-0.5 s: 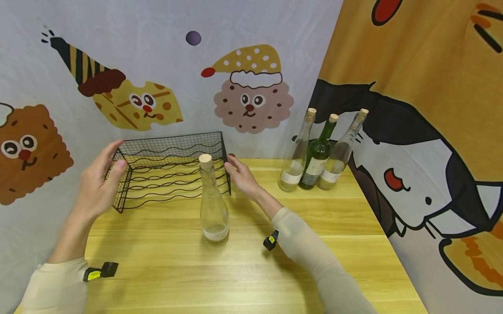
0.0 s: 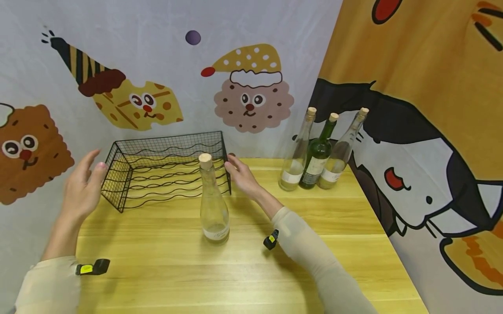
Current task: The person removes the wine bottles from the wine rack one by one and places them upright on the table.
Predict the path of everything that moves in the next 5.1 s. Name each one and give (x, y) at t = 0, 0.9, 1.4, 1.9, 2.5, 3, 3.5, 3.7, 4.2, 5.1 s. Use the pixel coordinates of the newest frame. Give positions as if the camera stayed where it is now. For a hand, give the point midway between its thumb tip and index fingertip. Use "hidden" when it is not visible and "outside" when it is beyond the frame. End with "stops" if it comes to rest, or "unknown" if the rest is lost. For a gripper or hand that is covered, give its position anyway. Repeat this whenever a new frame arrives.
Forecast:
left hand: (97, 155) (92, 173) (94, 177) stops
right hand: (227, 158) (227, 158) (227, 158) (227, 158) (231, 153) (228, 151) (216, 166) (209, 173) (203, 178) (205, 176)

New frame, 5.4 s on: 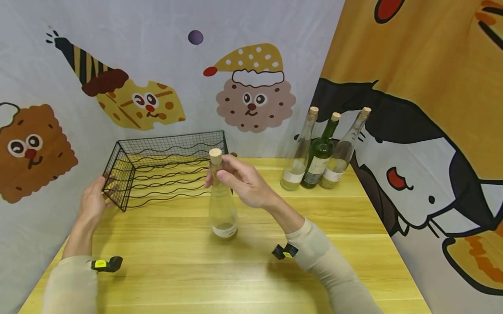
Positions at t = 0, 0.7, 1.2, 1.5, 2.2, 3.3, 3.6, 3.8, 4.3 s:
clear glass bottle with cork: (222, 201) (245, 182) (266, 164) (272, 156) (275, 153) stops
right hand: (213, 171) (243, 149) (265, 130) (274, 122) (279, 115) (281, 116) stops

